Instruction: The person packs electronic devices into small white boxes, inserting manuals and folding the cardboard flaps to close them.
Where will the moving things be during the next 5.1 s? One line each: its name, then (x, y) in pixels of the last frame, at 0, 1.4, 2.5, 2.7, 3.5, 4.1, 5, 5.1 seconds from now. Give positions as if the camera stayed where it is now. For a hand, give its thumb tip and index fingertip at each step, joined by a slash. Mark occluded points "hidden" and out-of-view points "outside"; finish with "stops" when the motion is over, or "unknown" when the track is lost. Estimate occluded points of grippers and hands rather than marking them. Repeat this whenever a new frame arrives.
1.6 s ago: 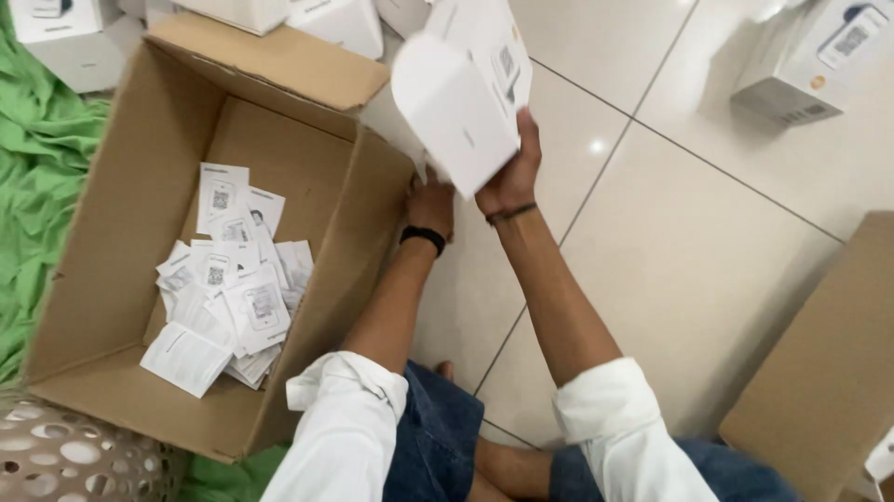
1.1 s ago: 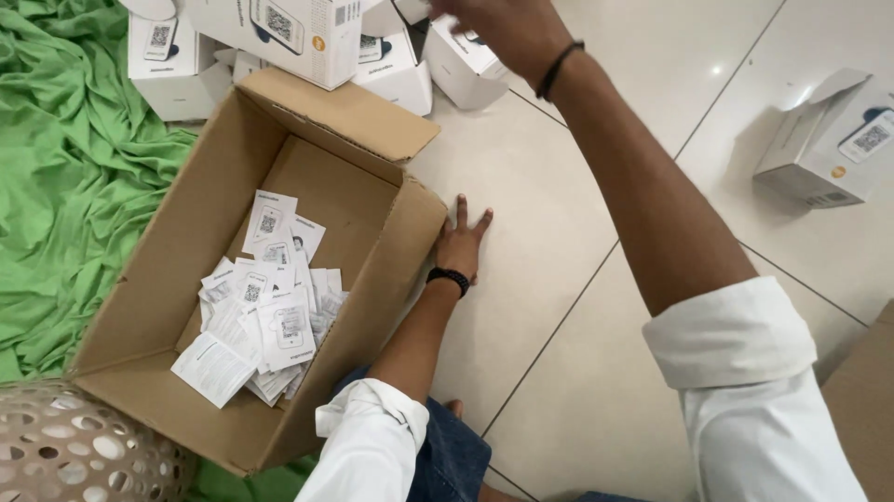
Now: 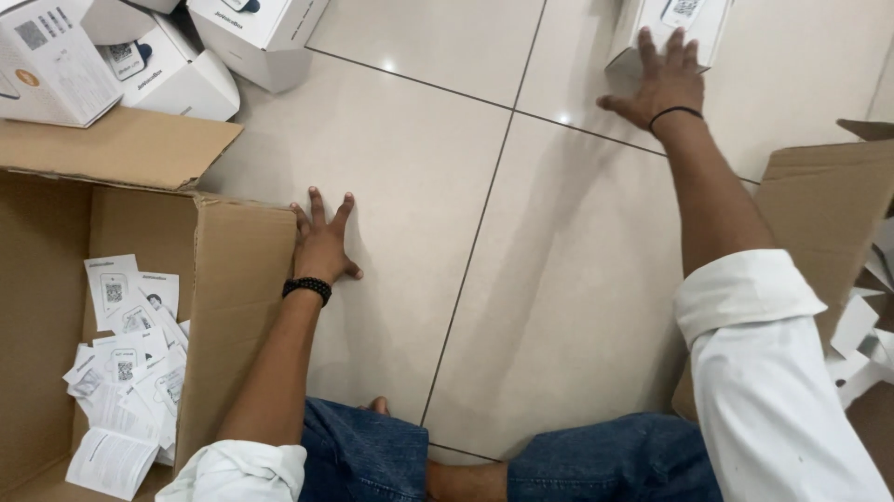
white product box: (670, 28) (762, 190) outside outside outside outside (568, 488) (563, 484)
left hand: (356, 282)/(351, 194) (651, 250)/(655, 240) (633, 368)/(633, 308) (600, 379)/(584, 320) (611, 459)/(616, 432) (541, 429)/(548, 386) (519, 402)/(510, 395) (518, 399)/(509, 392)
right hand: (598, 107)/(646, 29) (529, 370)/(557, 299) (536, 359)/(550, 298) (531, 365)/(539, 314) (566, 362)/(605, 331) (610, 340)/(602, 308) (616, 322)/(608, 309) (611, 321)/(605, 306)

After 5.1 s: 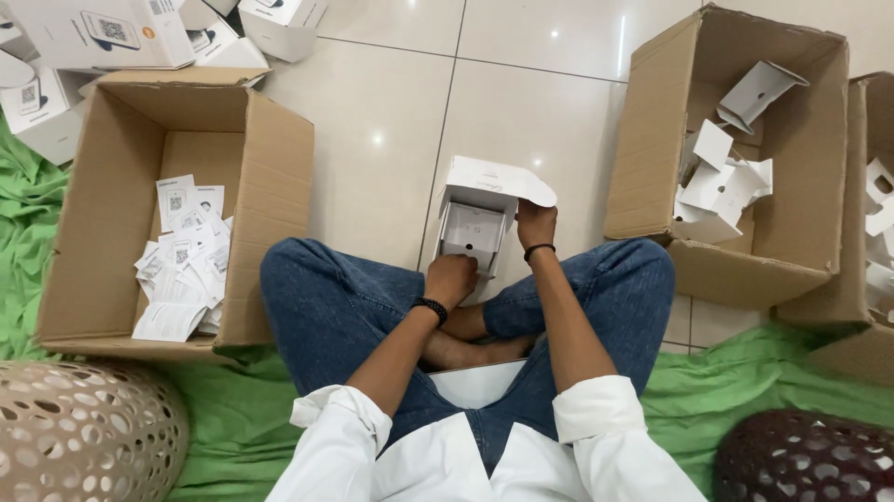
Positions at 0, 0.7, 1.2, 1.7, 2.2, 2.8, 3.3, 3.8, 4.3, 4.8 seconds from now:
white product box: (478, 223) (479, 227) (478, 217) (467, 216) (465, 213) (465, 206) (463, 192) (460, 199) stops
white cardboard insert with hole: (471, 234) (469, 242) (472, 228) (466, 221) (465, 216) (463, 214) (458, 205) (458, 208) stops
left hand: (474, 275)/(468, 274) (487, 268)/(481, 259) (480, 267)/(471, 265) (475, 263)/(467, 270) (450, 239)/(447, 221) (451, 239)/(439, 213) (481, 236)/(462, 214) (454, 235)/(441, 206) (439, 235)/(426, 211) (439, 234)/(428, 211)
right hand: (523, 192)/(522, 193) (507, 207)/(508, 191) (519, 193)/(519, 193) (508, 193)/(512, 184) (486, 227)/(496, 200) (487, 245)/(497, 196) (486, 234)/(492, 205) (479, 232)/(488, 210) (477, 229)/(487, 208) (479, 234)/(484, 202)

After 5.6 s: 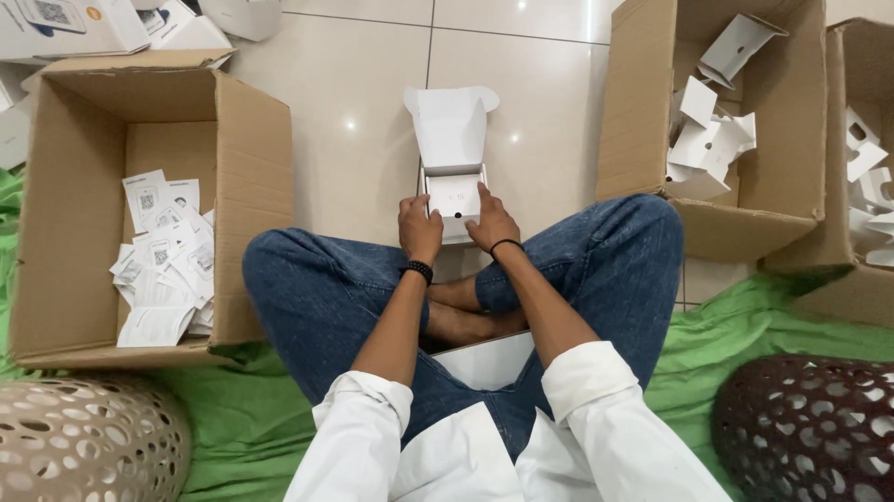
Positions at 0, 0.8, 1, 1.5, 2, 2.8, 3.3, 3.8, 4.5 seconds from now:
white product box: (453, 188) (445, 189) (446, 189) (456, 195) (474, 199) stops
white cardboard insert with hole: (453, 197) (440, 200) (439, 198) (483, 167) (730, 144) (719, 157) stops
folded white cardboard insert: hidden hidden hidden (462, 208) (462, 208) (465, 200) (476, 175) (808, 188) outside
left hand: (435, 210)/(428, 198) (425, 221)/(417, 199) (421, 224)/(416, 195) (440, 192)/(430, 177) (584, 203)/(585, 176) (423, 200)/(415, 188) (464, 170)/(448, 151) (767, 173)/(766, 132) (565, 204)/(567, 176)
right hand: (468, 224)/(484, 181) (459, 222)/(458, 181) (461, 222)/(450, 178) (490, 194)/(505, 145) (762, 154)/(748, 149) (458, 230)/(451, 221) (502, 184)/(503, 173) (825, 214)/(827, 207) (669, 160)/(665, 151)

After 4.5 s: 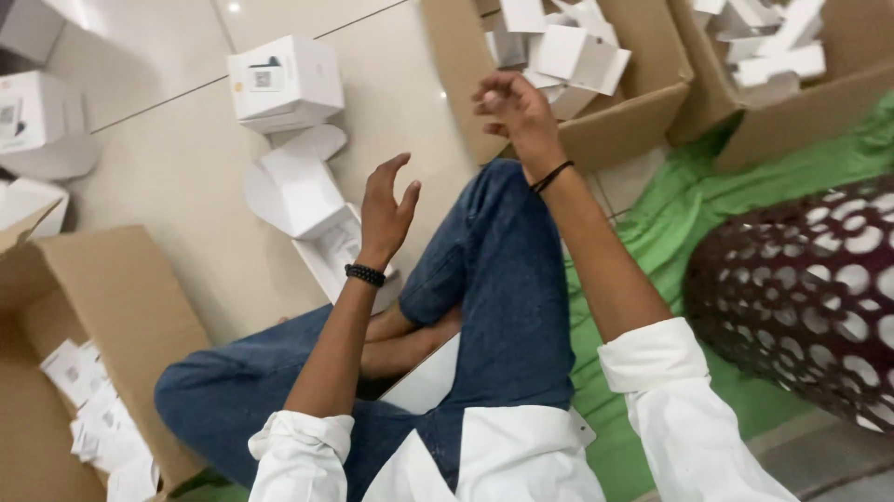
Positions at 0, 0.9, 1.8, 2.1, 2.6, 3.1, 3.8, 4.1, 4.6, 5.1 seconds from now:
white product box: (328, 234) (323, 248) (322, 252) stops
white leaflet with QR code: (342, 251) (347, 273) (326, 275) (318, 246) (304, 229) (345, 187) (281, 210) (262, 207) (150, 245) hidden
white leaflet with Jio logo: hidden hidden hidden (331, 247) (288, 227) (276, 229) (308, 237) (299, 231) (201, 250) (39, 429)
left hand: (418, 185)/(407, 155) (293, 247)/(286, 239) (280, 252)/(277, 243) (297, 246)/(300, 242) (284, 233)/(286, 231) (250, 236)/(256, 232) (276, 234)/(282, 232) (272, 235)/(252, 220) (176, 267)/(172, 254) (42, 423)/outside
right hand: (490, 97)/(485, 87) (344, 272)/(331, 252) (333, 267)/(320, 255) (320, 245)/(311, 229) (348, 189)/(339, 182) (351, 183)/(347, 175) (320, 208)/(312, 206) (307, 223)/(312, 209) (193, 255)/(193, 213) (175, 298)/(172, 284)

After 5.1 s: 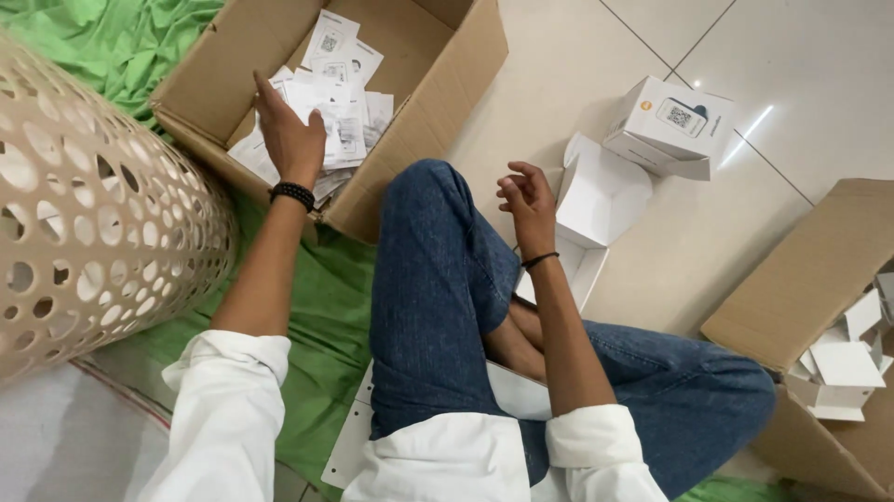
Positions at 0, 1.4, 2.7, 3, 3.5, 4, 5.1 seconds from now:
white product box: (580, 244) (574, 272) (576, 110) hidden hidden hidden hidden
white product box: (670, 128) (670, 128) (670, 128) (670, 128) (670, 128) (641, 221) (604, 269)
white leaflet with Jio logo: (310, 109) (339, 162) stops
left hand: (315, 108)/(258, 64) (559, 229)/(562, 209) (487, 198)/(492, 144) (508, 222)/(501, 156) (517, 223)/(503, 160) (508, 213)/(499, 152) (581, 237)/(563, 218)
right hand: (506, 179)/(510, 165) (612, 264)/(619, 256) (604, 135)/(581, 129) outside (592, 41)/(599, 25) (619, 222)/(666, 197) (627, 274)/(635, 262)

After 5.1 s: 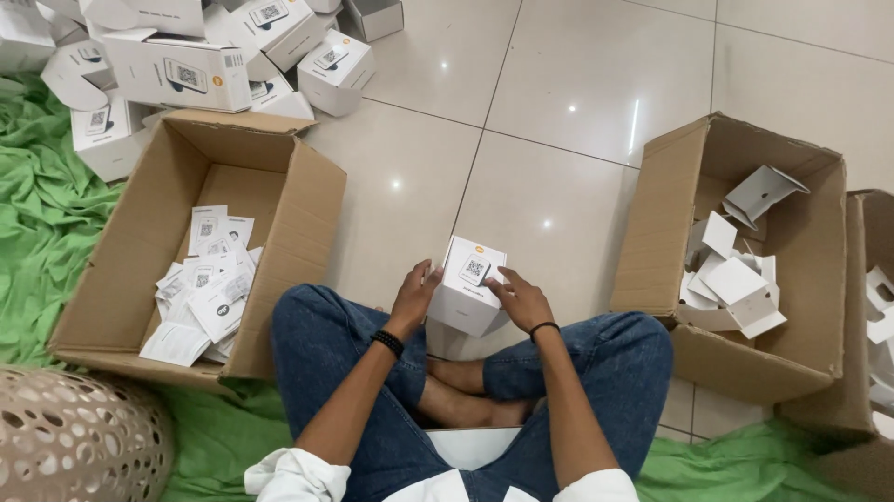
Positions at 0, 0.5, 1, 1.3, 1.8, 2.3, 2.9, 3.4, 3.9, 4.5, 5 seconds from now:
white product box: (468, 284) (467, 288) (455, 277) (473, 271) (472, 269) (476, 276) (472, 300) (470, 299) (451, 281) (443, 282) (456, 295)
white cardboard insert with hole: hidden hidden hidden hidden hidden (475, 284) (474, 313) (475, 310) (458, 287) (447, 286) (466, 297)
left hand: (440, 270)/(431, 263) (442, 270)/(427, 254) (428, 262)/(411, 241) (426, 264)/(419, 248) (469, 301)/(472, 281) (465, 332)/(474, 321) (465, 311)/(461, 302) (466, 308)/(464, 295) (442, 286)/(434, 267) (418, 277)/(413, 258) (446, 275)/(448, 260)
right hand: (488, 280)/(501, 269) (481, 287)/(494, 266) (481, 302)/(487, 261) (501, 271)/(498, 259) (496, 273)/(494, 263) (526, 254)/(524, 244) (516, 269)/(532, 240) (508, 279)/(510, 273) (478, 304)/(489, 270) (479, 326)/(481, 296) (508, 281)/(500, 271)

